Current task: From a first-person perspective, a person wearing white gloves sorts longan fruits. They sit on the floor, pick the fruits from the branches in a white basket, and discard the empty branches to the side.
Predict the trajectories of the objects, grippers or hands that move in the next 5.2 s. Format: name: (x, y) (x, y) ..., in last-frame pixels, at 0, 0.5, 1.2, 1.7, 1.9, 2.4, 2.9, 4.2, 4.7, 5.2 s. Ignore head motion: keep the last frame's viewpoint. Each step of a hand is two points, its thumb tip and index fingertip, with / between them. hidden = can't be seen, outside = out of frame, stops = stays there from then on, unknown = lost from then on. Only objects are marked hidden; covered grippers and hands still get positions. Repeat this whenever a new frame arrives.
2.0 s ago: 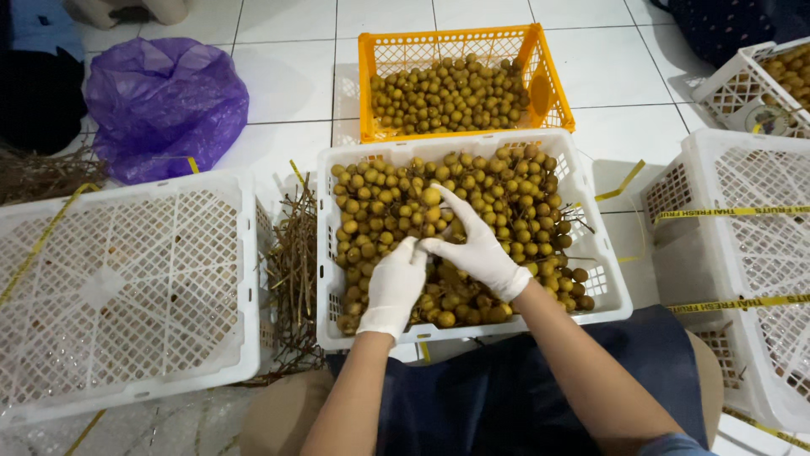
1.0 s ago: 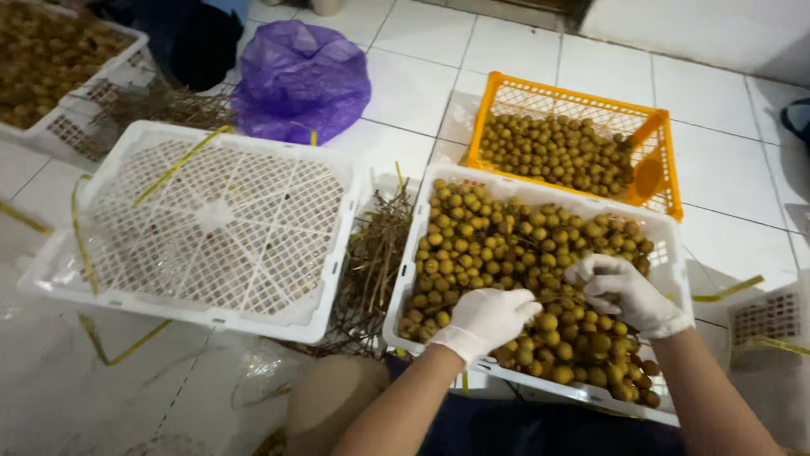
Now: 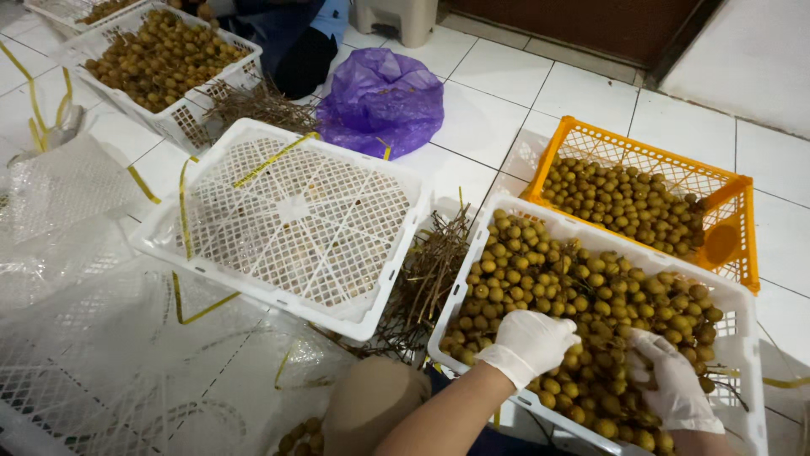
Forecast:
longan branch: (586, 336) (552, 302) (565, 293) (563, 297) (540, 263) (532, 271) (564, 311) (460, 229) hidden hidden
handful of longans: (637, 361) (700, 214) hidden hidden hidden hidden hidden hidden hidden hidden
handful of longans: hidden hidden hidden hidden (652, 317) (563, 331) (596, 340) (778, 207) hidden hidden
left hand: (579, 346)/(561, 348) (543, 303)/(532, 304) (553, 295)/(538, 290) (559, 305)/(543, 296) (542, 279)/(522, 274) (525, 276)/(530, 286) (557, 347)/(546, 322) (460, 266)/(444, 277) (442, 265)/(423, 258) (551, 333)/(559, 345)
right hand: (638, 340)/(636, 338) (717, 198)/(738, 193) (585, 301)/(595, 324) (576, 301)/(578, 295) (630, 312)/(632, 315) (580, 314)/(549, 313) (594, 331)/(583, 321) (774, 211)/(782, 209) (610, 357)/(603, 333) (634, 329)/(641, 338)

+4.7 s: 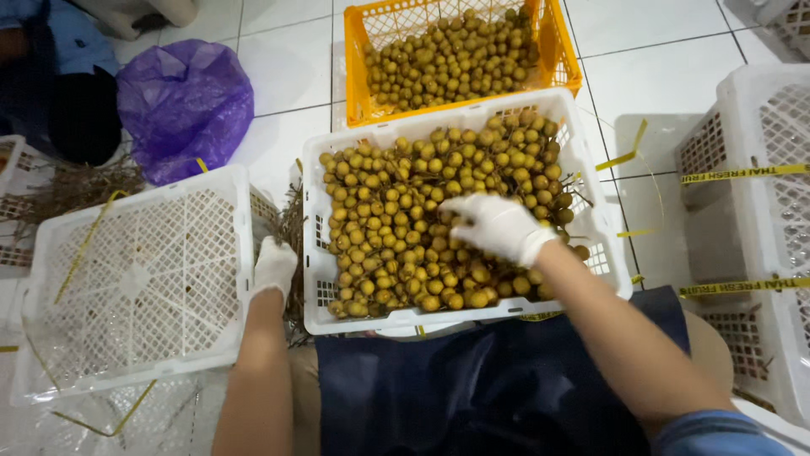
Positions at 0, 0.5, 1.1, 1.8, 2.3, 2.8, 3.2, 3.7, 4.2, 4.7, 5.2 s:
longan branch: hidden (440, 214) (411, 229) (357, 226) (323, 217) (253, 209) hidden hidden hidden hidden hidden
longan branch: hidden hidden hidden hidden hidden hidden hidden (468, 214) (471, 222) (466, 272) hidden
left hand: (291, 242)/(278, 244) (366, 260)/(393, 260) (406, 253)/(407, 248) (365, 249)/(377, 248) (331, 241)/(344, 248) (258, 232)/(260, 217) (292, 241)/(273, 225) (457, 231)/(470, 227) (482, 250)/(476, 241) (455, 289)/(460, 292) (298, 234)/(281, 221)
right hand: (453, 235)/(444, 215) (443, 205)/(452, 210) (419, 245)/(415, 208) (349, 212)/(348, 204) (326, 195)/(314, 191) outside (531, 256)/(532, 242) (485, 243)/(483, 242) (468, 237)/(472, 204) (500, 197)/(502, 212) (472, 161)/(481, 147)

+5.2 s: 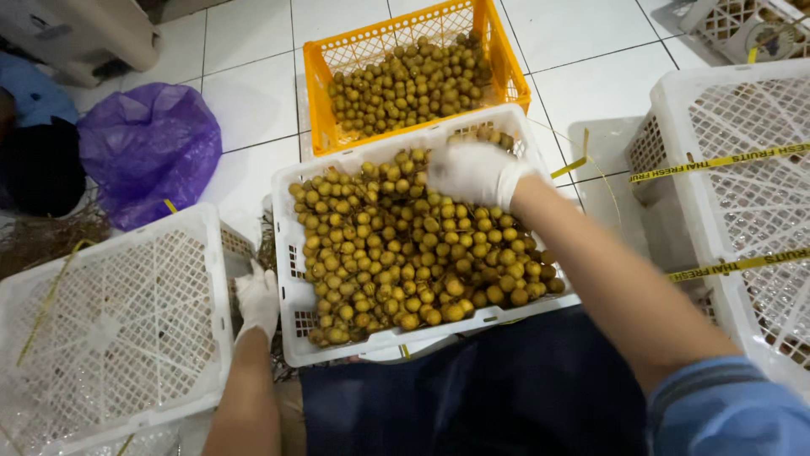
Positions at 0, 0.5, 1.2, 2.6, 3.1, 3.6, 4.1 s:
longan branch: hidden hidden (446, 273) (349, 224) hidden hidden hidden
left hand: (272, 267)/(254, 255) (251, 275)/(228, 272) (451, 292)/(444, 283) (321, 263)/(331, 269) (281, 269)/(287, 270) (325, 272)/(292, 265) (404, 264)/(408, 267)
right hand: (434, 182)/(442, 168) (448, 256)/(444, 243) (470, 316)/(448, 254) (452, 85)/(432, 108) (453, 237)/(457, 228) (442, 330)/(451, 279) (463, 319)/(450, 278)

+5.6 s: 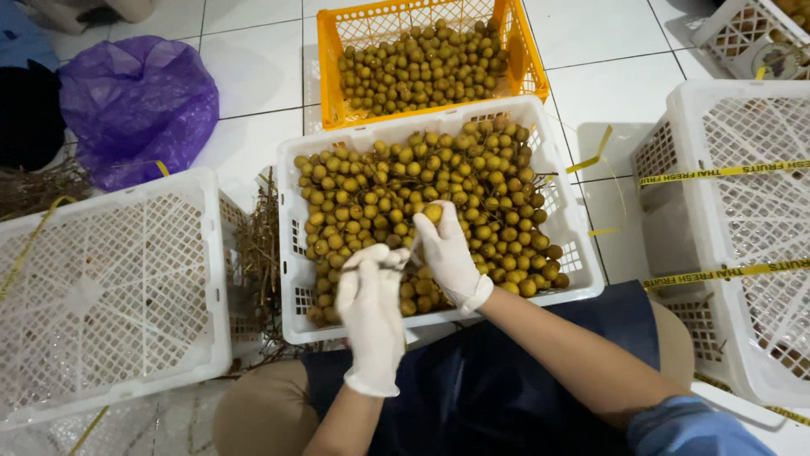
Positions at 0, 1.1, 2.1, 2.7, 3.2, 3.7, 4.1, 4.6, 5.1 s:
longan branch: hidden hidden (419, 252) (402, 251) (379, 252) (226, 249) hidden hidden hidden
handful of longans: hidden hidden hidden hidden (424, 263) (428, 160) (429, 26) hidden hidden
left hand: (372, 269)/(386, 261) (333, 239)/(323, 232) (411, 247)/(415, 244) (412, 246)/(422, 256) (386, 242)/(398, 255) (234, 234)/(255, 247) (234, 250)/(242, 292) (258, 241)/(267, 259) (265, 236)/(267, 249)
right hand: (425, 222)/(429, 217) (440, 262)/(446, 248) (427, 225)/(401, 230) (423, 224)/(417, 241) (407, 245)/(399, 245) (422, 167)/(421, 159) (471, 151)/(470, 143) (475, 285)/(521, 240) (495, 295)/(488, 271)

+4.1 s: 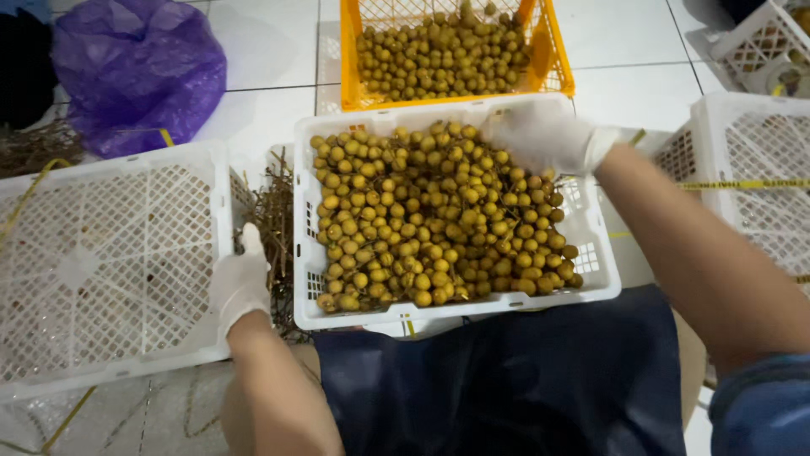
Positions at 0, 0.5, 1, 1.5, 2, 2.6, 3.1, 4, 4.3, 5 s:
handful of longans: hidden hidden hidden (552, 228) (538, 121) hidden hidden hidden hidden hidden
left hand: (249, 233)/(252, 278) (277, 226)/(283, 245) (282, 221)/(280, 234) (277, 226)/(286, 245) (275, 229)/(285, 237) (280, 227)/(289, 234) (324, 229)/(320, 235) (387, 275)/(371, 278) (370, 267)/(361, 272) (380, 259)/(376, 261)
right hand: (505, 148)/(504, 139) (490, 283)/(535, 240) (511, 294)/(503, 270) (547, 222)/(531, 215) (543, 86)/(524, 100) (503, 130)/(496, 140) (463, 283)/(494, 258) (404, 310)/(402, 252) (421, 299)/(412, 257) (465, 189)/(434, 211)

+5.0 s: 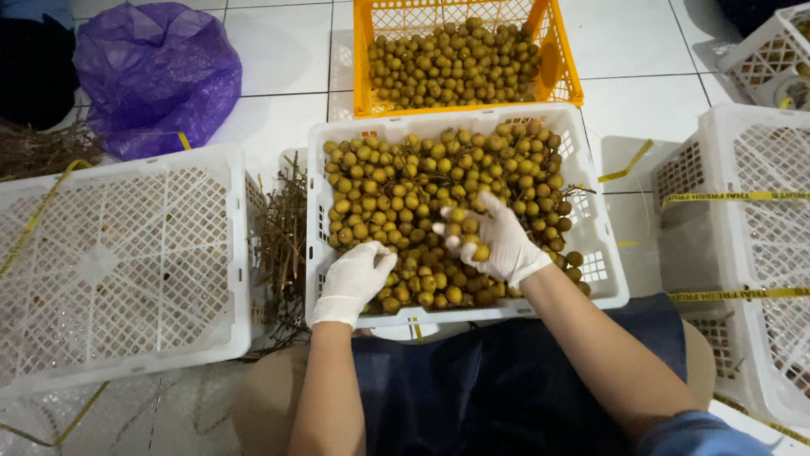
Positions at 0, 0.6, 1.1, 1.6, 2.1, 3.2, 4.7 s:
left hand: (394, 261)/(389, 263) (384, 263)/(377, 269) (414, 281)/(404, 272) (402, 277)/(401, 269) (399, 269)/(397, 256) (393, 245)/(388, 234) (301, 251)/(281, 260)
right hand: (479, 195)/(448, 216) (400, 222)/(398, 201) (424, 313)/(417, 257) (437, 314)/(419, 259) (438, 311)/(423, 278) (473, 166)/(453, 171) (368, 295)/(368, 232)

